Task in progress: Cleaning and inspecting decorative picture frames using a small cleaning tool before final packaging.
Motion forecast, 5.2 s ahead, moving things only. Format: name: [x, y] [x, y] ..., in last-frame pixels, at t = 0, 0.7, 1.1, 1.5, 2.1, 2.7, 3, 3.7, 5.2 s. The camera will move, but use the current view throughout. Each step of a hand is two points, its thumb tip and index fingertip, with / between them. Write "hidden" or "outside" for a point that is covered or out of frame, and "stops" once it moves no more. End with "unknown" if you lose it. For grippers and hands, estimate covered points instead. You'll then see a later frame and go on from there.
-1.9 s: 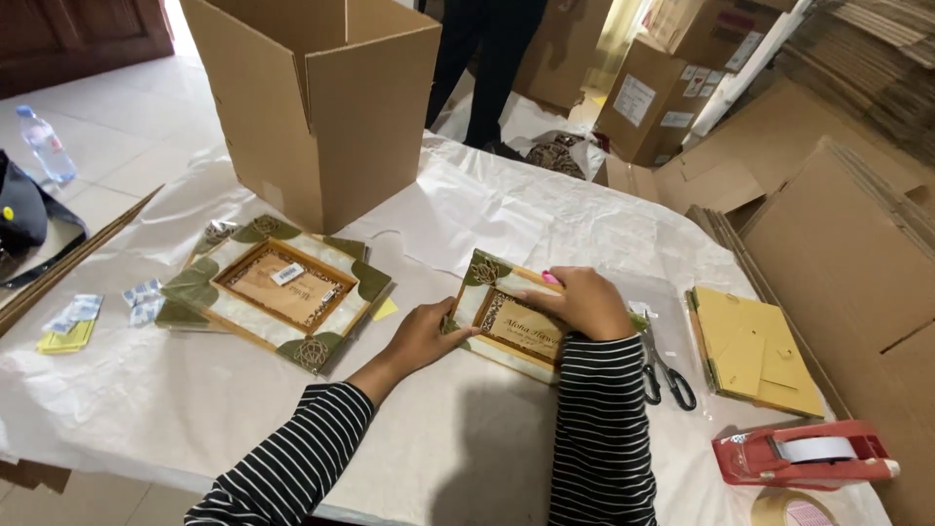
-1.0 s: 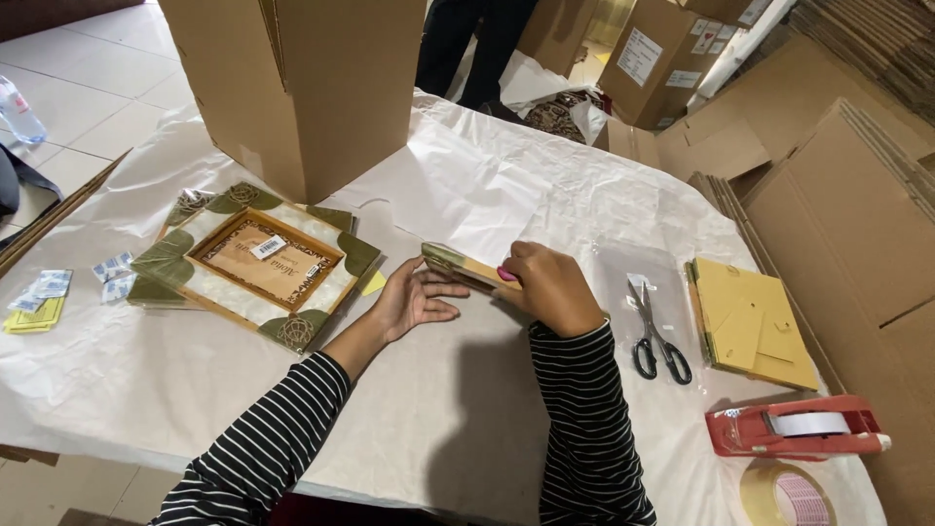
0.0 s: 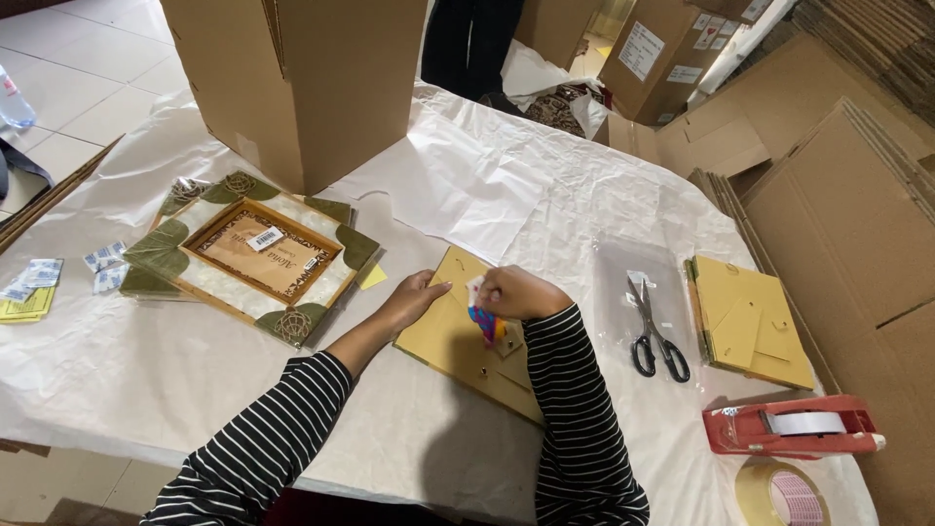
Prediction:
small multicolored cleaning cloth: [486, 314] [464, 304] [486, 313] [475, 307] [467, 296] [461, 309] [495, 316] [484, 336] [508, 353]
left hand: [435, 283]/[435, 280] [435, 282]/[436, 287] [438, 281]/[437, 288] [438, 280]/[439, 290] [442, 279]/[439, 289] [447, 290]/[444, 289] [455, 292]/[453, 291] [455, 292]/[456, 289] [463, 286]/[458, 289]
right hand: [484, 309]/[483, 304] [466, 304]/[468, 293] [492, 311]/[489, 304] [482, 305]/[482, 296] [470, 296]/[472, 284] [460, 312]/[470, 302] [497, 326]/[500, 310] [487, 341]/[485, 335] [509, 362]/[507, 350]

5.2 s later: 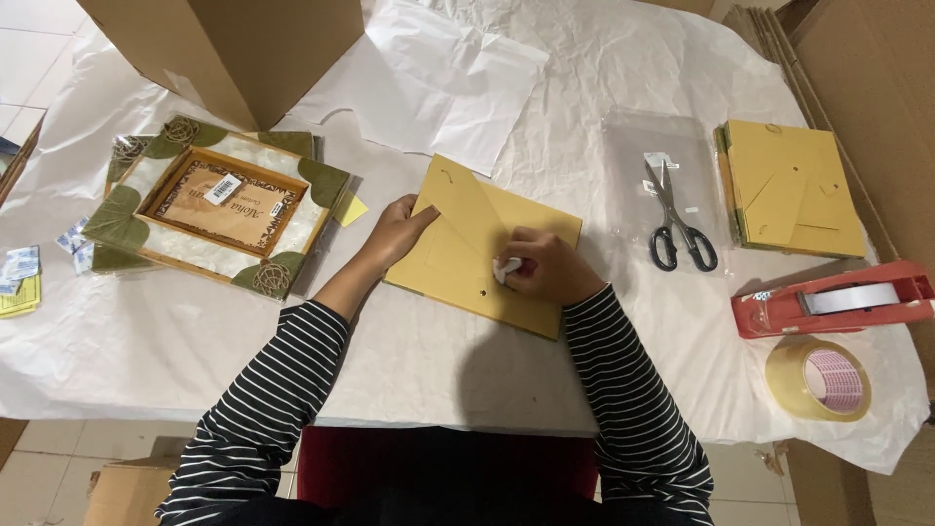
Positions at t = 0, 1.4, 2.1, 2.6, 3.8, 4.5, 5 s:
small multicolored cleaning cloth: [505, 269] [483, 298] [490, 274] [525, 232] hidden [537, 216] [529, 238]
right hand: [508, 278]/[504, 267] [483, 299]/[480, 296] [493, 278]/[487, 273] [525, 238]/[516, 225] unknown

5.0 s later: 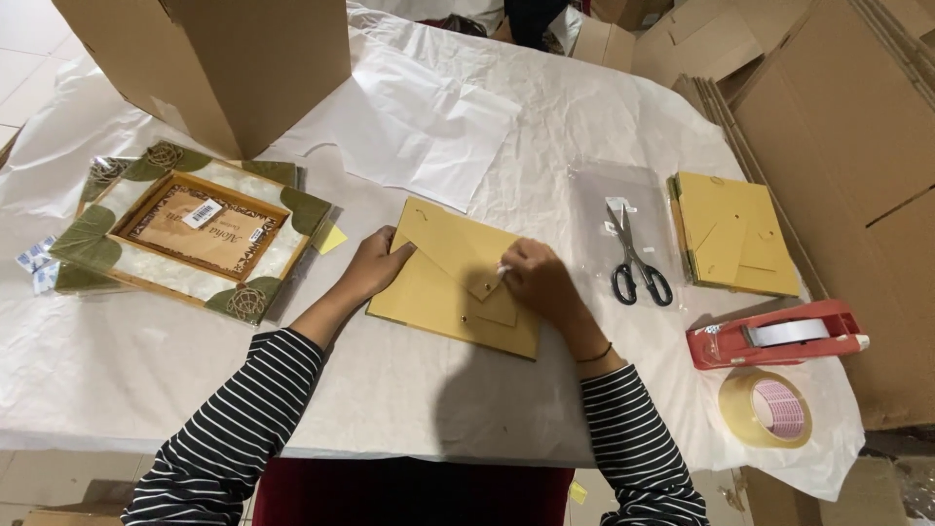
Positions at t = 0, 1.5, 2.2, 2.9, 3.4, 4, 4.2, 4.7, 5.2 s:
small multicolored cleaning cloth: [504, 272] [542, 256] [532, 273] [465, 313] [481, 296] [474, 290] [485, 274] [437, 309] [409, 299]
right hand: [510, 271]/[508, 269] [540, 264]/[534, 257] [529, 285]/[528, 276] [471, 316]/[463, 310] [483, 302]/[478, 298] [481, 297]/[467, 299] [494, 277]/[484, 277] [442, 322]/[429, 316] [413, 316]/[399, 302]

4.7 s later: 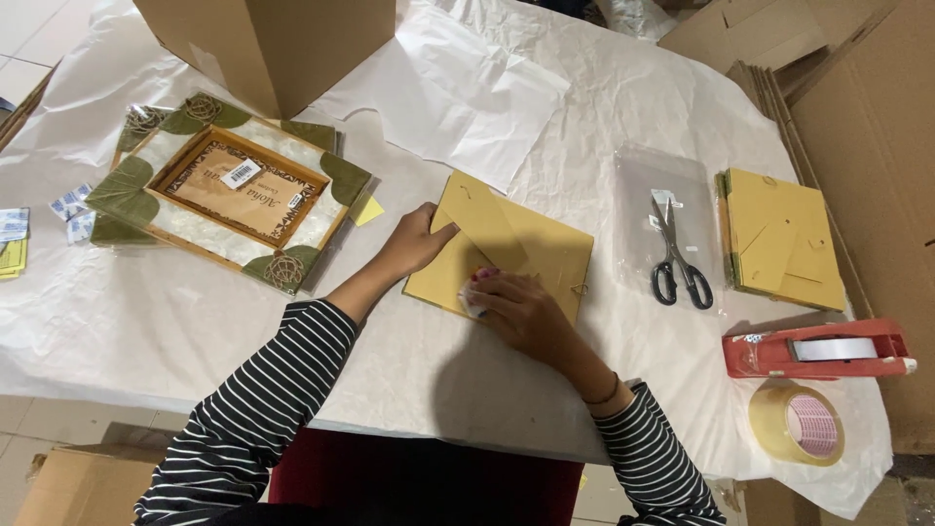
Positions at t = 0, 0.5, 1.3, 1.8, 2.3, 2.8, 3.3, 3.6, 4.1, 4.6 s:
small multicolored cleaning cloth: [476, 292] [449, 280] [440, 294] [466, 283] [475, 287] [455, 304] [464, 293] [478, 301] [473, 297] [509, 274]
right hand: [481, 307]/[467, 299] [451, 298]/[438, 282] [447, 307]/[432, 299] [471, 295]/[457, 286] [474, 296]/[468, 294] [462, 318]/[454, 318] [471, 306]/[459, 301] [478, 310]/[480, 312] [480, 308]/[470, 305] [512, 279]/[504, 277]

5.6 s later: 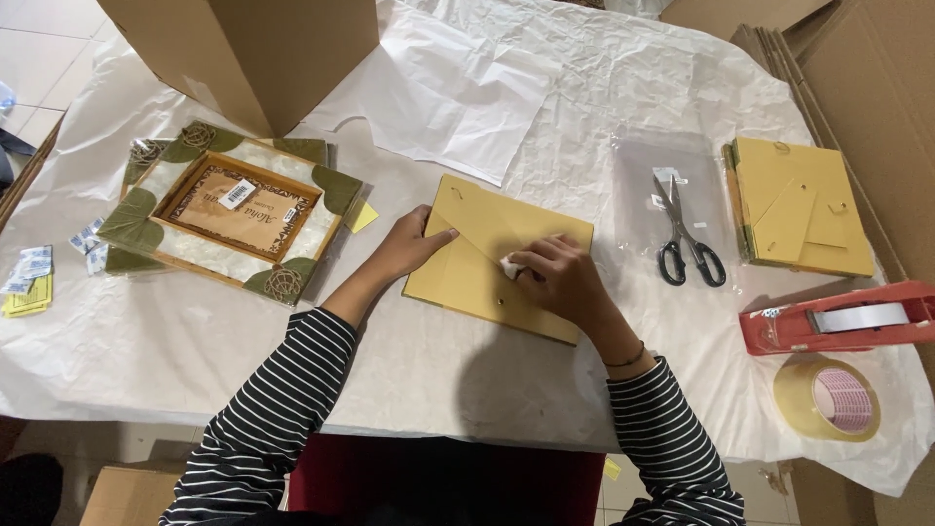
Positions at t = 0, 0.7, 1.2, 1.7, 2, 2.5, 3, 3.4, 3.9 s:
small multicolored cleaning cloth: [513, 267] [515, 292] [501, 295] [509, 289] [501, 287] [522, 254] [501, 274] [535, 250] [509, 268]
right hand: [520, 270]/[511, 268] [517, 295]/[514, 294] [507, 294]/[498, 292] [513, 288]/[509, 281] [503, 288]/[500, 281] [526, 260]/[528, 247] [501, 278]/[501, 268] [535, 251]/[538, 241] [508, 270]/[513, 259]

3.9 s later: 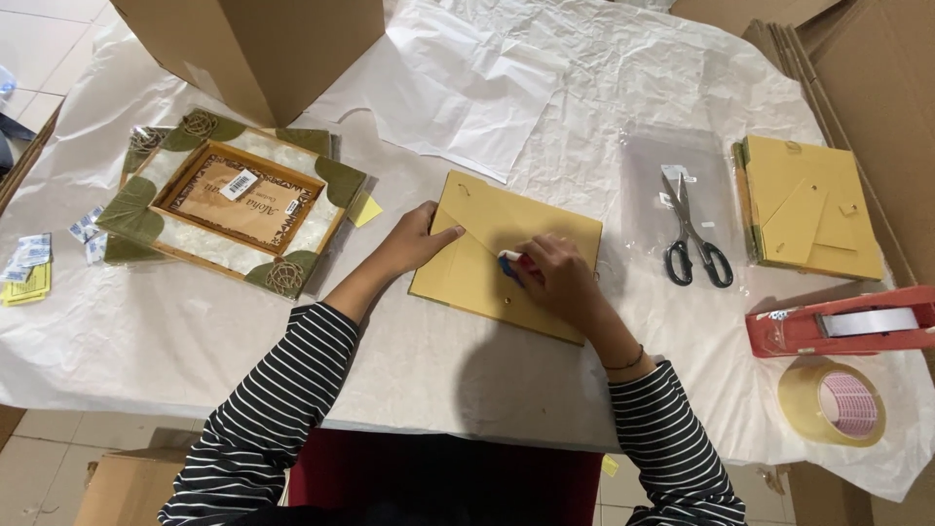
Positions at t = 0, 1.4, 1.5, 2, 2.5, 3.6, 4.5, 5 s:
small multicolored cleaning cloth: [514, 264] [527, 259] [524, 260] [534, 267] [544, 268] [535, 266] [546, 262] [531, 268]
right hand: [513, 267]/[518, 255] [525, 264]/[531, 253] [522, 264]/[528, 254] [528, 272]/[534, 257] [537, 273]/[546, 260] [530, 273]/[536, 256] [536, 266]/[543, 252] [522, 271]/[529, 259]

